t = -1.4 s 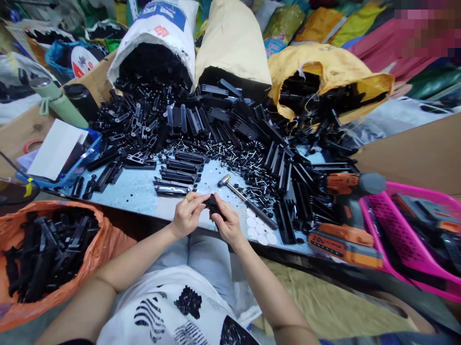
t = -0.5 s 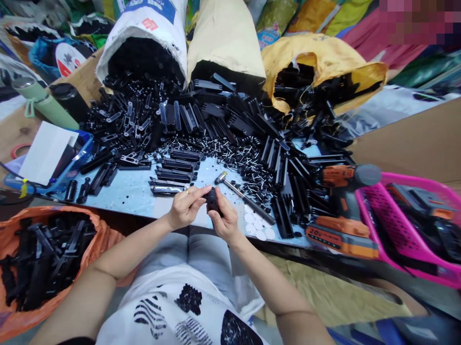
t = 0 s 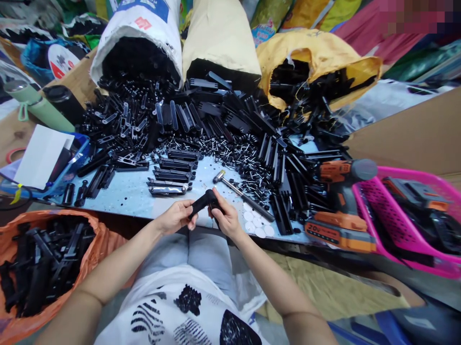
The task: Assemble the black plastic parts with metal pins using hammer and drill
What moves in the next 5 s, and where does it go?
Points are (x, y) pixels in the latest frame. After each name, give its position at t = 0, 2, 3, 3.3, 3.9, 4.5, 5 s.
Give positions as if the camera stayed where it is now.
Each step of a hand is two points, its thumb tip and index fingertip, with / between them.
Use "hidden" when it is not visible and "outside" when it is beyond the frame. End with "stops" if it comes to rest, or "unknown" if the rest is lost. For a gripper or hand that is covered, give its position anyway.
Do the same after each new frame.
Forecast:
black hinged plastic housing: (202, 202) (201, 208) (208, 208) (192, 211) stops
flat black forked plastic piece: hidden (303, 129) (252, 206) (222, 222) (218, 224) (219, 222) (218, 220)
left hand: (194, 208)/(200, 210) (196, 206)/(205, 200) (199, 203)/(200, 207) (204, 213)/(208, 207) (212, 235)/(210, 208) (211, 228)/(208, 208) (210, 225)/(207, 209)
right hand: (215, 210)/(213, 189) (297, 125)/(317, 124) (236, 222)/(226, 190) (222, 232)/(224, 224) (217, 230)/(224, 226) (221, 226)/(224, 221) (220, 222)/(222, 214)

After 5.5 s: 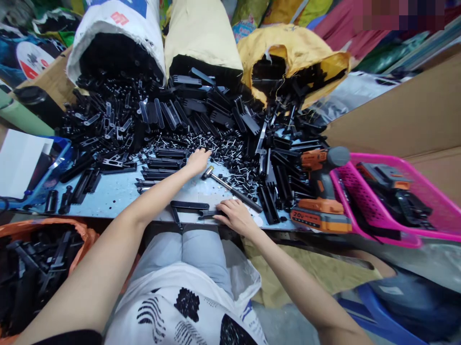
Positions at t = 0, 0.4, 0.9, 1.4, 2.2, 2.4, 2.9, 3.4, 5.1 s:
orange and grey cordless drill: (323, 190) (323, 190) (323, 190) (323, 190) (323, 190) (323, 190) (323, 190) (323, 190) (336, 176)
black hinged plastic housing: (189, 205) (189, 205) (188, 207) (189, 207) (191, 207) (192, 209) (183, 209) (180, 211) hidden
flat black forked plastic piece: (216, 214) (222, 212) (213, 212) (211, 215) (214, 211) (214, 210) (206, 213) (202, 214) hidden
left hand: (205, 159)/(210, 157) (198, 164)/(198, 165) (175, 202)/(172, 205) (180, 206)/(176, 196) (204, 220)/(201, 205) (200, 224)/(200, 206) (187, 201)/(178, 205) (181, 205)/(172, 210) (182, 171)/(175, 159)
right hand: (217, 214)/(219, 207) (221, 174)/(218, 173) (209, 203)/(209, 200) (210, 215)/(203, 205) (212, 218)/(204, 206) (212, 218)/(213, 205) (198, 222)/(210, 216) (192, 227)/(201, 211) (300, 162)/(314, 162)

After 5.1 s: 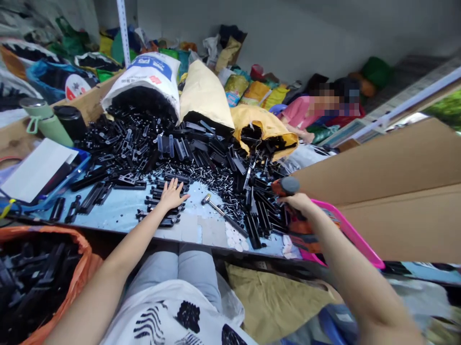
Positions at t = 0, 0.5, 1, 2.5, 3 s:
orange and grey cordless drill: (297, 213) (200, 159) (183, 157) (165, 186) (156, 195)
left hand: (188, 195)/(181, 183) (193, 198)/(185, 184) (192, 198)/(185, 184) (187, 210)/(179, 194) (181, 220)/(173, 201)
right hand: (275, 200)/(283, 201) (187, 166)/(189, 164) (173, 167)/(175, 166) (159, 198)/(160, 196) (150, 211)/(151, 209)

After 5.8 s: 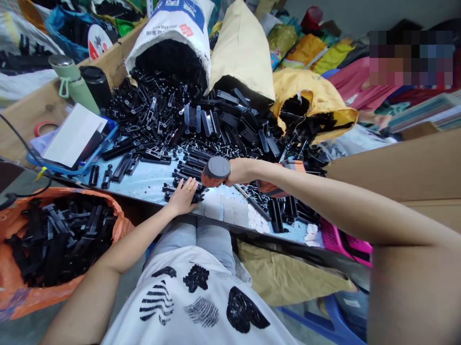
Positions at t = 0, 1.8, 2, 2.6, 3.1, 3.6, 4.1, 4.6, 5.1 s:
orange and grey cordless drill: hidden hidden hidden (346, 213) (332, 213) stops
bunch of assembled black plastic parts: (189, 177) (189, 177) (189, 177) (189, 177) (189, 177) (194, 176) (194, 185) (180, 203) (65, 240)
left hand: (199, 204)/(198, 183) (206, 201)/(205, 200) (204, 202)/(202, 198) unknown

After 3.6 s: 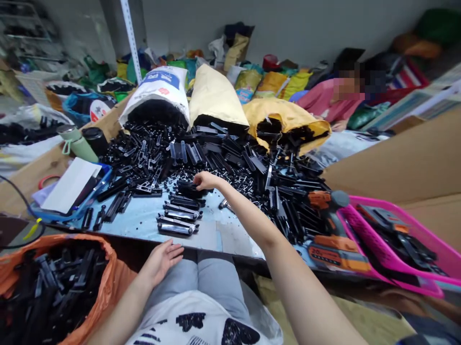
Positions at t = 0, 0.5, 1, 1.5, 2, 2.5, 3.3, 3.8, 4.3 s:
bunch of assembled black plastic parts: (183, 206) (181, 216) (161, 238) (43, 300) (7, 305) hidden hidden hidden hidden
black hinged plastic housing: hidden hidden hidden hidden hidden hidden (200, 229) (207, 219) (217, 223)
small black plastic lever: hidden hidden hidden hidden hidden hidden (145, 205) (193, 223) (206, 224)
left hand: (173, 238)/(175, 240) (176, 219)/(176, 220) (158, 234)/(158, 228) (30, 287)/outside (80, 242)/(67, 233) unknown
right hand: (196, 190)/(193, 182) (182, 203)/(185, 199) (159, 224)/(155, 216) (52, 300)/(64, 267) (109, 281)/(105, 277) (177, 225)/(175, 223) (199, 232)/(194, 223) (207, 224)/(206, 212) (216, 229)/(211, 214)

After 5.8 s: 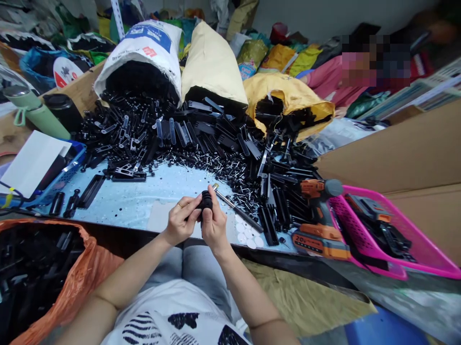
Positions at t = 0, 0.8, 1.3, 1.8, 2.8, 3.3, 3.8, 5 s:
black hinged plastic housing: (206, 202) (199, 194) (195, 211) (191, 214) (180, 213) stops
flat black forked plastic piece: hidden hidden hidden (259, 154) (216, 215) (214, 213) (212, 214) (216, 214)
left hand: (196, 209)/(202, 195) (190, 198)/(196, 187) (181, 204)/(176, 194) (191, 217)/(199, 212) (192, 214)/(193, 208) stops
right hand: (205, 208)/(207, 186) (196, 202)/(200, 179) (202, 200)/(200, 189) (268, 165)/(263, 165) (217, 220)/(221, 215) stops

